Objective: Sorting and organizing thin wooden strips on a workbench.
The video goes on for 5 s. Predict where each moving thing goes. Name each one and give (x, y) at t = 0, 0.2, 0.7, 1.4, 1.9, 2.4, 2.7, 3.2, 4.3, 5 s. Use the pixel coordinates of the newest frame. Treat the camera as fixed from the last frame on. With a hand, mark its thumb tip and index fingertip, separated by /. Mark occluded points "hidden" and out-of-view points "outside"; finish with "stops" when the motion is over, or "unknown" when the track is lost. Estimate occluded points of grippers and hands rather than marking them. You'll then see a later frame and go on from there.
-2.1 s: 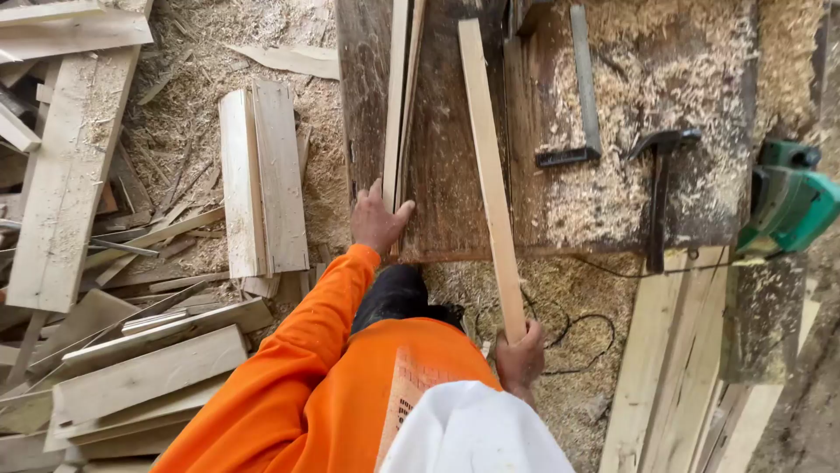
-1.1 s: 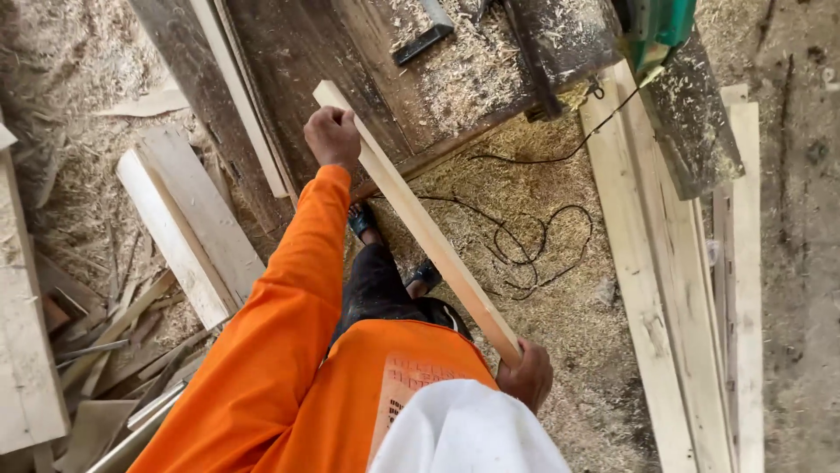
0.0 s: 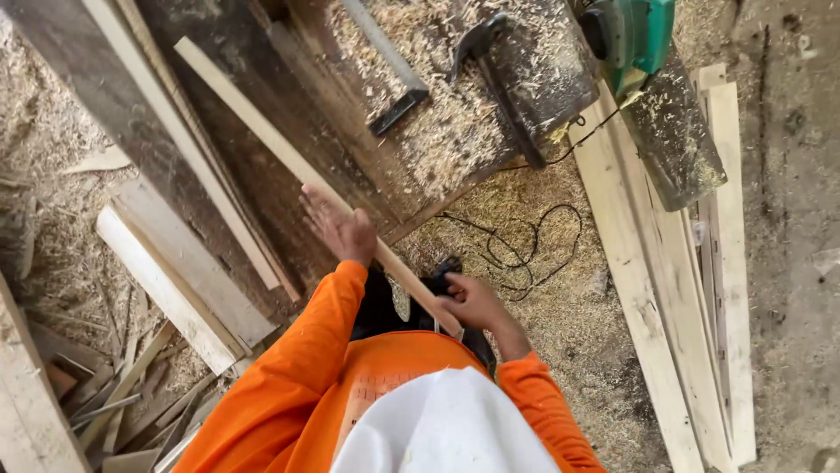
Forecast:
long pale wooden strip: (318, 187) (316, 193) (310, 186) (316, 200) (323, 193) (347, 195) (357, 180) (352, 162) (319, 121) (279, 71)
green electric planer: (633, 33) (633, 33) (622, 27) outside outside stops
left hand: (358, 214)/(306, 189) (352, 207)/(300, 191) (347, 216)/(302, 190) (354, 207)/(302, 183) (351, 202)/(294, 190) (349, 204)/(320, 180) (362, 182)/(336, 156) (349, 160)/(323, 135) (311, 112)/(284, 88) (270, 57)/(244, 33)
right hand: (436, 310)/(446, 281) (561, 190)/(558, 198) (629, 29)/(648, 19) outside (450, 324)/(445, 282) (437, 327)/(452, 315) (438, 308)/(450, 292) (431, 286)/(439, 267) (398, 247)/(408, 225) (362, 198)/(367, 174)

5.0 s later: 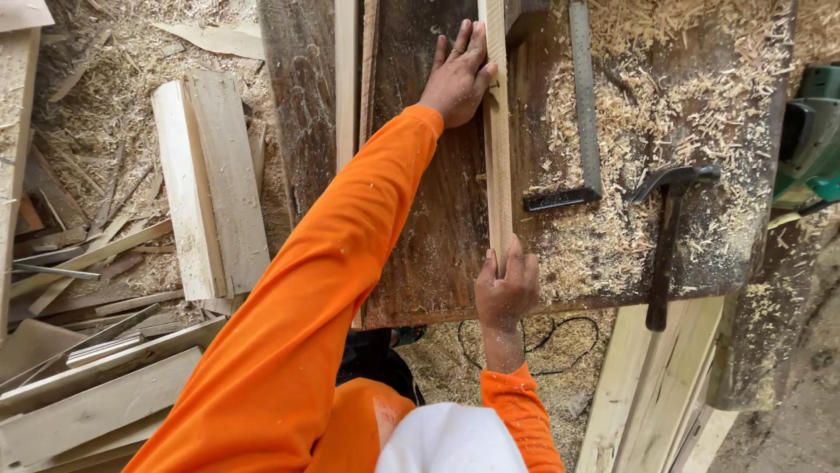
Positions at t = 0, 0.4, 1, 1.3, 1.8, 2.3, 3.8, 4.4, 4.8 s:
long pale wooden strip: (496, 85) (498, 84) (494, 30) (493, 6) outside outside (545, 339) (506, 233) (505, 205)
left hand: (492, 64)/(479, 23) (504, 172)/(486, 124) (502, 100)/(485, 52) (501, 61)/(483, 13) (502, 106)/(486, 55) (500, 63)/(484, 14) (561, 353)/(567, 307) (506, 264)/(493, 217) (506, 223)/(495, 179)
right hand: (491, 252)/(515, 234) (494, 247)/(518, 231) (490, 185)/(515, 167) (486, 150)/(513, 134) (491, 120)/(509, 110) (484, 80)/(511, 67) outside/(519, 470) (496, 395)/(514, 389) (497, 363)/(515, 360)

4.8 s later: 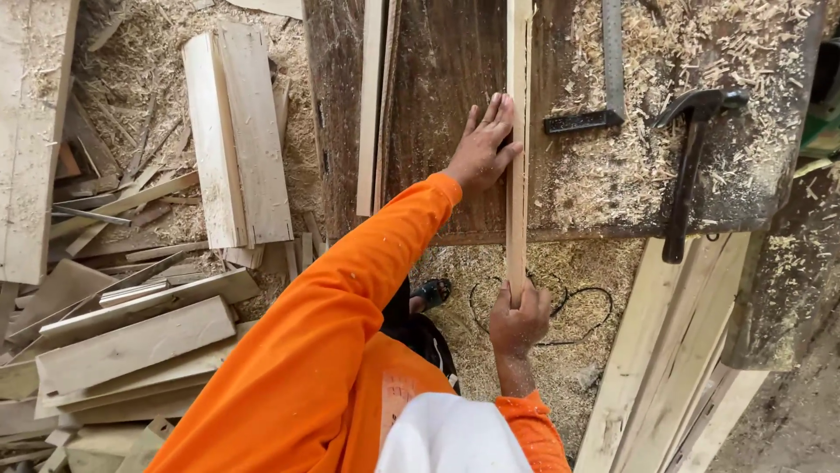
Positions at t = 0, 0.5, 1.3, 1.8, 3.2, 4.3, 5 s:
long pale wooden strip: (518, 121) (519, 81) (518, 18) (519, 99) (447, 212) (500, 174) (463, 175)
thin pale wooden slat: hidden hidden hidden hidden (381, 242) outside (440, 149)
left hand: (519, 142)/(509, 96) (519, 91)/(507, 46) (520, 20)/outside (509, 126)/(492, 120) (382, 235)/(356, 223) outside (442, 156)/(448, 101)
right hand: (504, 284)/(523, 281) (506, 240)/(523, 240) (507, 178)/(522, 178) (508, 280)/(524, 274) (506, 320)/(488, 313) (520, 270)/(539, 251) (447, 266)/(452, 239)

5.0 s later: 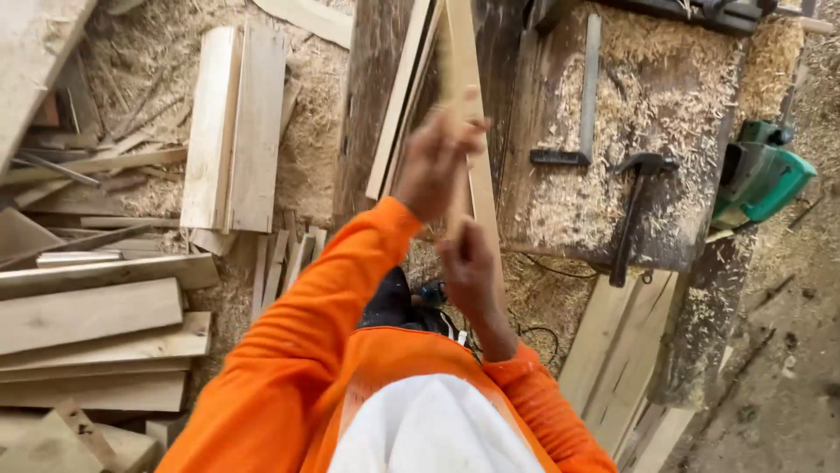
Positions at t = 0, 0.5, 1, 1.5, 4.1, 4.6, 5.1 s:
long pale wooden strip: (478, 151) (475, 142) (460, 52) (416, 18) outside outside outside
thin pale wooden slat: (454, 138) (632, 88) (609, 121) stops
claw hammer: (634, 204) (634, 204) (635, 196) (670, 211) hidden outside (666, 162)
left hand: (468, 128)/(474, 95) (500, 154)/(450, 110) (477, 53)/(446, 26) (430, 40)/(397, 25) outside outside outside
right hand: (444, 235)/(448, 218) (579, 204)/(603, 205) (620, 197)/(637, 202) (659, 199)/(661, 210) unknown

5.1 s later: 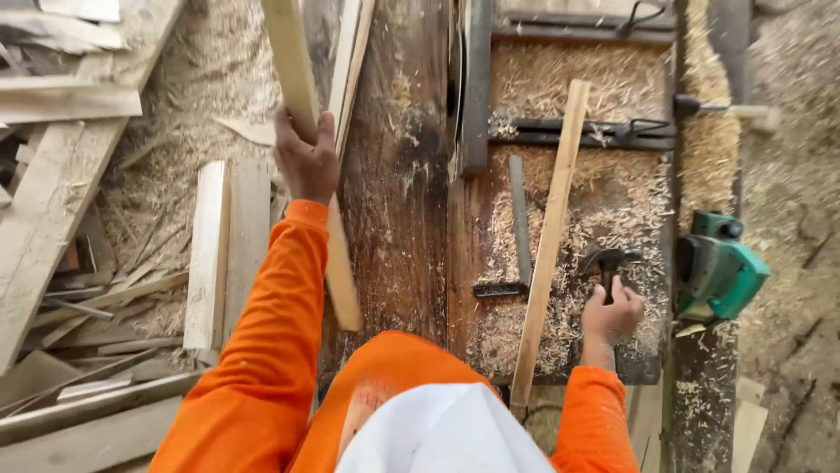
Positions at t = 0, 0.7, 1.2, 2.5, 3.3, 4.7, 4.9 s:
long pale wooden strip: (310, 145) (396, 300) (437, 346) (462, 283) (461, 226) (461, 175) (459, 160)
left hand: (327, 109)/(304, 103) (386, 255)/(423, 245) (441, 333)/(426, 303) (463, 268)/(455, 237) (464, 206)/(456, 178) (469, 242)/(460, 207) (468, 225)/(460, 188)
right hand: (605, 281)/(624, 270) outside/(438, 431) outside (452, 409)/(466, 406) (453, 343)/(464, 340) (455, 251)/(465, 255) (455, 231)/(465, 236)

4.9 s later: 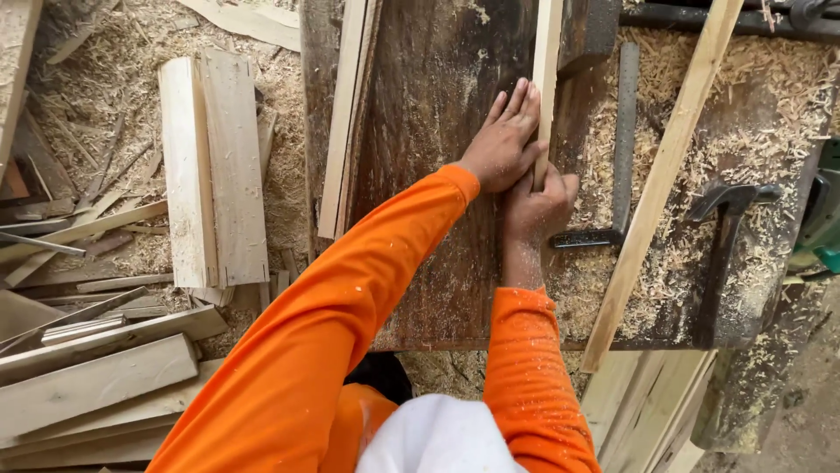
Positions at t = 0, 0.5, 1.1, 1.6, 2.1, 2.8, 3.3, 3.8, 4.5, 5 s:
long pale wooden strip: (547, 39) (546, 74) outside (553, 365) (532, 260) (530, 221) (536, 179) (539, 134) (542, 127) (569, 295)
bunch of thin wooden offcuts: (348, 99) (348, 99) (348, 99) (348, 99) (348, 99) (348, 99) (348, 99) (348, 99) (348, 99) (353, 121)
left hand: (545, 142)/(535, 87) (535, 200)/(529, 151) outside (582, 378)/(572, 306) (535, 290)/(526, 242) (535, 235)/(526, 189) (541, 186)/(532, 140) (545, 130)/(537, 83) (539, 120)/(525, 74) (365, 227)/(332, 206)
right hand: (535, 151)/(542, 159) (527, 220)/(530, 231) outside outside (512, 417)/(524, 411) (506, 370)/(510, 377) (514, 329)/(521, 327) (518, 282)/(525, 280) (522, 277)/(526, 276) outside

